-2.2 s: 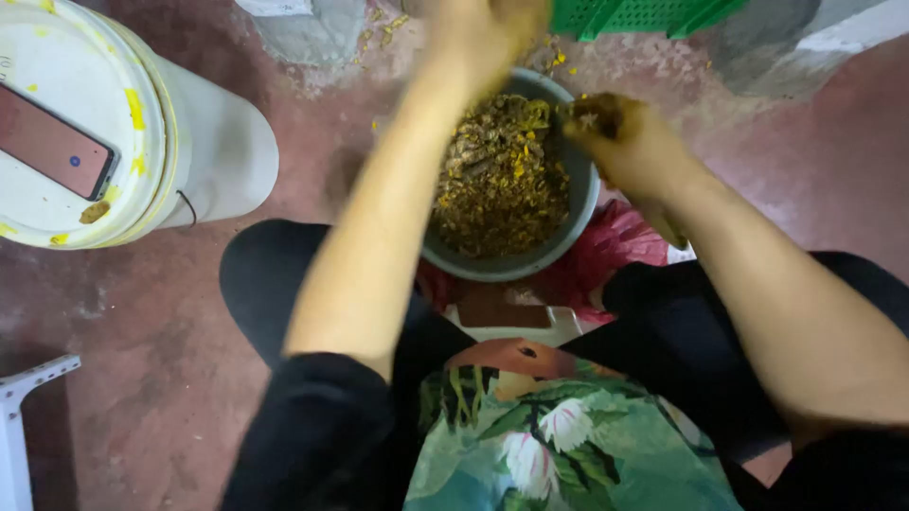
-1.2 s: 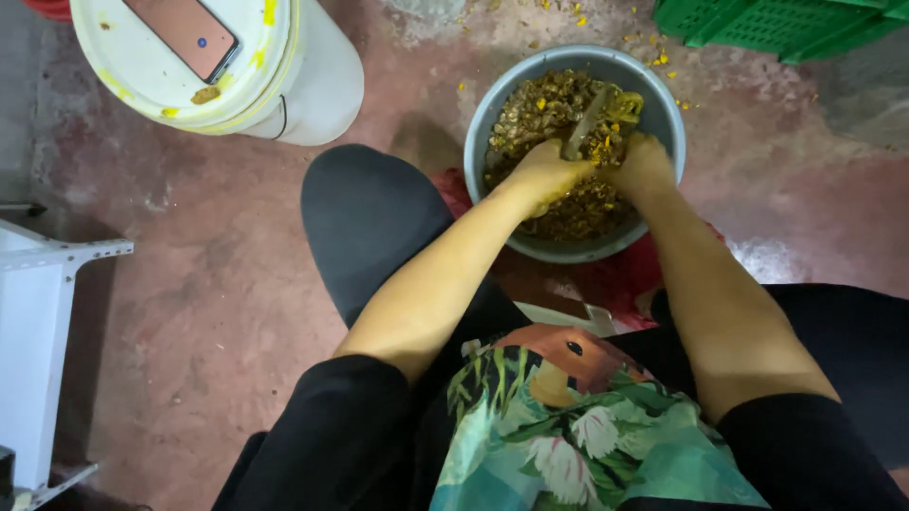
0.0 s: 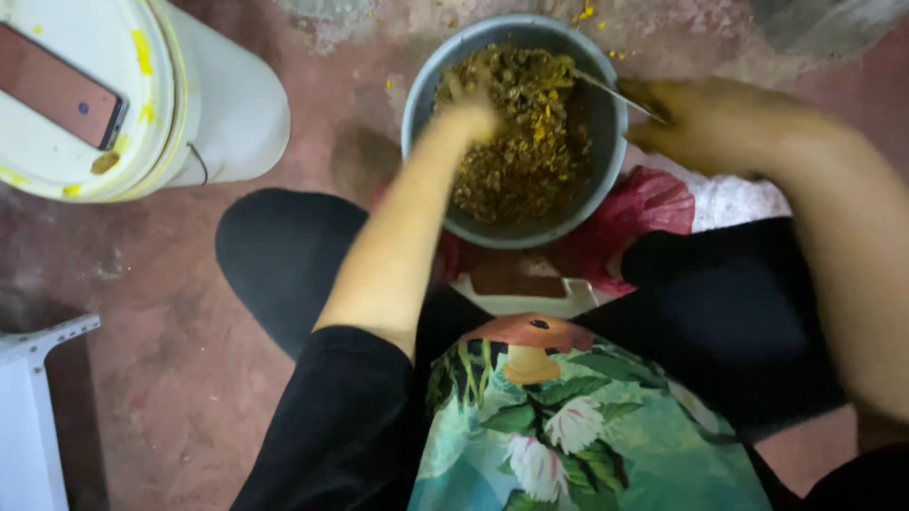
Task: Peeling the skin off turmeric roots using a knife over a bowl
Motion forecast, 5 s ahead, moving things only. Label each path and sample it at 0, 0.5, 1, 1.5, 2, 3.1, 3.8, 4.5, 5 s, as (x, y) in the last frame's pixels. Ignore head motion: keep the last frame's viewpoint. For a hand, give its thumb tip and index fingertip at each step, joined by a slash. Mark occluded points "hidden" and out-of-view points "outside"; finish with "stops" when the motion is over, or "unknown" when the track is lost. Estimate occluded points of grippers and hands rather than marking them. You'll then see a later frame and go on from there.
kitchen knife: (619, 97) (620, 94) (589, 123) (595, 131) (596, 71) (560, 103) (542, 128) hidden hidden
turmeric root: hidden hidden hidden hidden (510, 73) (519, 86) (520, 79) (523, 70) (530, 69)
left hand: (479, 135)/(473, 59) (489, 126)/(507, 107) (459, 106)/(471, 97) (459, 135)/(458, 128) (506, 38)/(538, 33) (419, 49)/(548, 34) (422, 45)/(547, 36) (465, 41)/outside (486, 64)/outside
right hand: (627, 134)/(609, 78) (659, 137)/(626, 80) (628, 161)/(600, 116) (642, 175)/(597, 123) (621, 118)/(611, 75) (593, 146)/(589, 132) (561, 161)/(573, 156) (573, 160)/(580, 153) (590, 159)/(595, 152)

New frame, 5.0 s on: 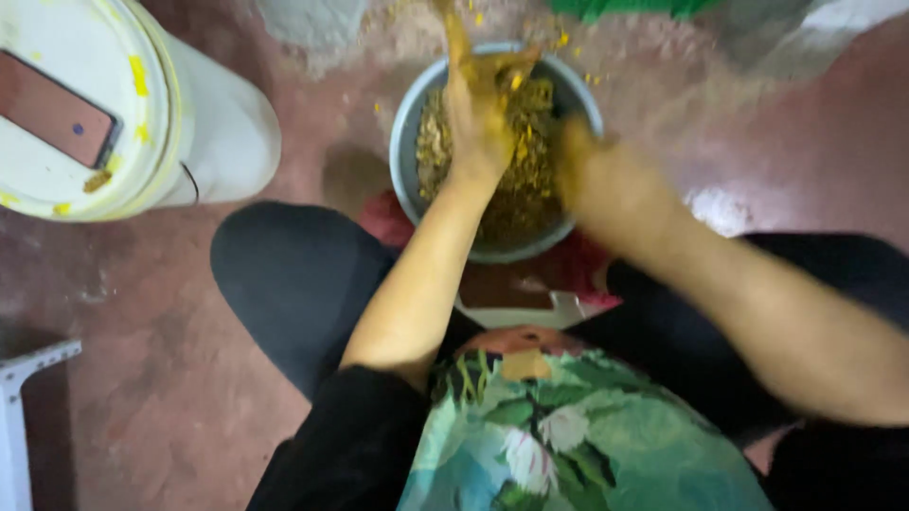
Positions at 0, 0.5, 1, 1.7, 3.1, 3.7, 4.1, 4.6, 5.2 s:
kitchen knife: hidden hidden (544, 105) (544, 79) (539, 98) (550, 91) (530, 140) (557, 94) (545, 102)
turmeric root: (511, 85) (506, 93) (513, 111) (527, 114) (503, 91) (507, 90) (493, 87) (492, 87) (483, 87)
left hand: (470, 80)/(472, 7) (435, 58)/outside (435, 50)/(538, 59) (503, 50)/(534, 66) (477, 18)/(537, 26) (441, 18)/(549, 29) (435, 25)/(525, 31) (448, 17)/(531, 21) (454, 29)/(522, 9)
right hand: (571, 170)/(576, 164) (571, 152)/(574, 138) (566, 141)/(571, 134) (538, 151)/(572, 99) (548, 125)/(579, 131) (565, 121)/(596, 111) (541, 164)/(565, 162) (563, 115)/(591, 112) (549, 125)/(573, 130)

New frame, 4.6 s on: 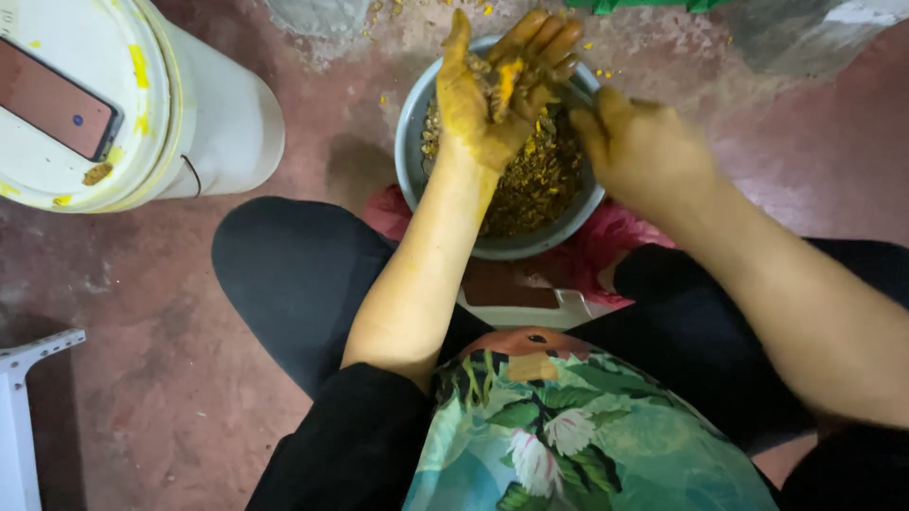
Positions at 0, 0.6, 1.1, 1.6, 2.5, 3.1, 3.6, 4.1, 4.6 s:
kitchen knife: (571, 94) (559, 101) (549, 110) (543, 106) (651, 36) (628, 34) outside (605, 11) (564, 58)
turmeric root: (504, 85) (495, 85) (493, 83) (498, 88) (599, 63) (606, 105) (665, 64) (575, 74) (535, 85)
left hand: (459, 12)/(547, 17) (465, 24)/(538, 4) (462, 25)/(532, 2) (462, 30)/(529, 16) (569, 41)/(603, 30) (583, 65)/(569, 113) (594, 73)/(552, 34) (557, 32)/(565, 40) (528, 33)/(537, 48)
right hand: (577, 115)/(606, 112) (563, 125)/(587, 131) (555, 134)/(584, 143) (552, 134)/(591, 132) (592, 72)/(611, 53) (612, 64)/(606, 106) (675, 24)/(653, 74) (621, 58)/(608, 97) (599, 106)/(592, 98)

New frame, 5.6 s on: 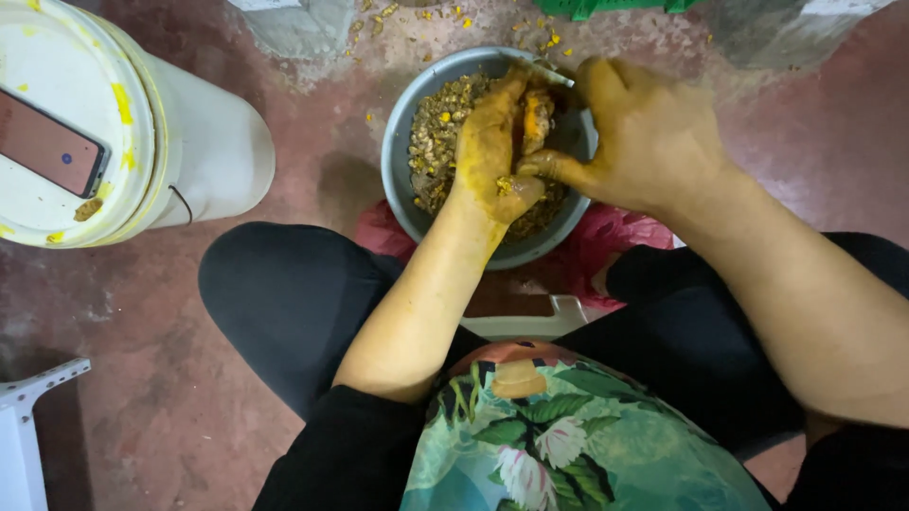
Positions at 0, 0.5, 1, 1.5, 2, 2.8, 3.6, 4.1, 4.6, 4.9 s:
kitchen knife: (548, 75) (546, 88) (514, 136) (527, 101) (550, 92) (583, 120) (586, 81) (576, 90) (558, 134) (536, 107)
turmeric root: (535, 121) (527, 119) (529, 110) (534, 111) (550, 113) (568, 125) (559, 121) (547, 116) (529, 127) (536, 128)
left hand: (524, 85)/(551, 58) (463, 52)/(535, 67) (427, 65)/(536, 75) (423, 62)/(527, 71) (479, 46)/(534, 69) (551, 73)/(576, 79) (553, 70)/(550, 78) (526, 64)/(534, 95) (505, 57)/(545, 109) (520, 59)/(556, 95)
right hand: (529, 162)/(597, 98) (536, 153)/(560, 84) (529, 159)/(570, 142) (542, 141)/(572, 112) (544, 133)/(608, 116) (558, 166)/(637, 134) (564, 178)/(616, 107) (557, 144)/(557, 141) (534, 190)/(573, 138) (536, 183)/(587, 116)

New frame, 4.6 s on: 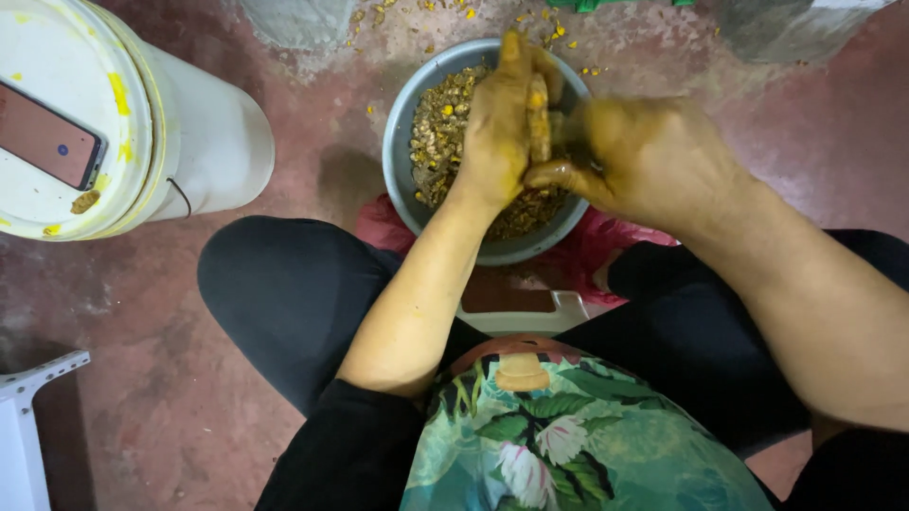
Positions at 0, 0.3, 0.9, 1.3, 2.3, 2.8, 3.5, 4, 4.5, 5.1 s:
kitchen knife: (565, 128) (543, 100) (537, 109) (523, 150) (547, 126) (551, 123) (533, 153) (536, 150) (556, 119) (556, 118)
turmeric root: (538, 121) (544, 122) (531, 120) (529, 112) (543, 116) (541, 117) (537, 111) (543, 111) (542, 124) (552, 136)
left hand: (514, 48)/(554, 102) (529, 50)/(565, 88) (507, 43)/(542, 92) (505, 40)/(532, 99) (530, 29)/(528, 96) (508, 29)/(533, 94) (493, 27)/(523, 116) (507, 26)/(524, 95) (503, 34)/(547, 87) (539, 50)/(562, 97)
right hand: (540, 185)/(581, 132) (542, 178)/(595, 110) (527, 174)/(574, 106) (542, 163)/(577, 151) (546, 163)/(599, 133) (546, 160)/(583, 117) (557, 142)/(591, 140) (561, 130)/(596, 131) (547, 163)/(589, 102) (551, 204)/(591, 104)

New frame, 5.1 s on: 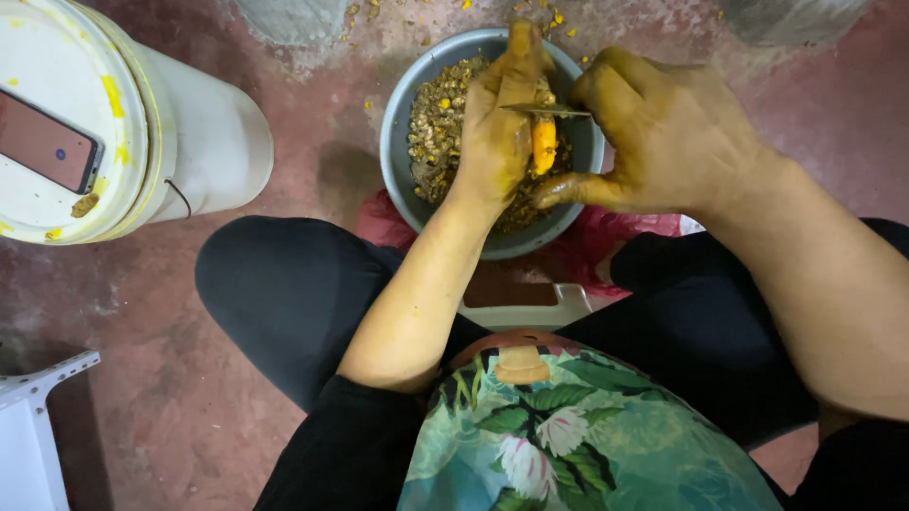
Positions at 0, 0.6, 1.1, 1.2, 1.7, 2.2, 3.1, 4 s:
kitchen knife: (550, 111) (546, 142) (549, 120) (547, 119) (550, 171) (537, 129) (542, 128) (624, 60)
turmeric root: (543, 131) (537, 125) (545, 139) (544, 138) (541, 124) (536, 132) (530, 124) (568, 111)
left hand: (526, 42)/(552, 90) (491, 30)/(526, 107) (531, 47)/(531, 115) (526, 38)/(545, 118) (520, 30)/(541, 118) (526, 32)/(561, 97) (494, 24)/(544, 101) (565, 63)/(561, 99)
right hand: (546, 199)/(585, 96) (538, 167)/(592, 123) (541, 176)/(588, 109) (532, 177)/(589, 106) (536, 183)/(597, 152) (535, 205)/(584, 108) (525, 184)/(586, 116) (559, 111)/(583, 109)

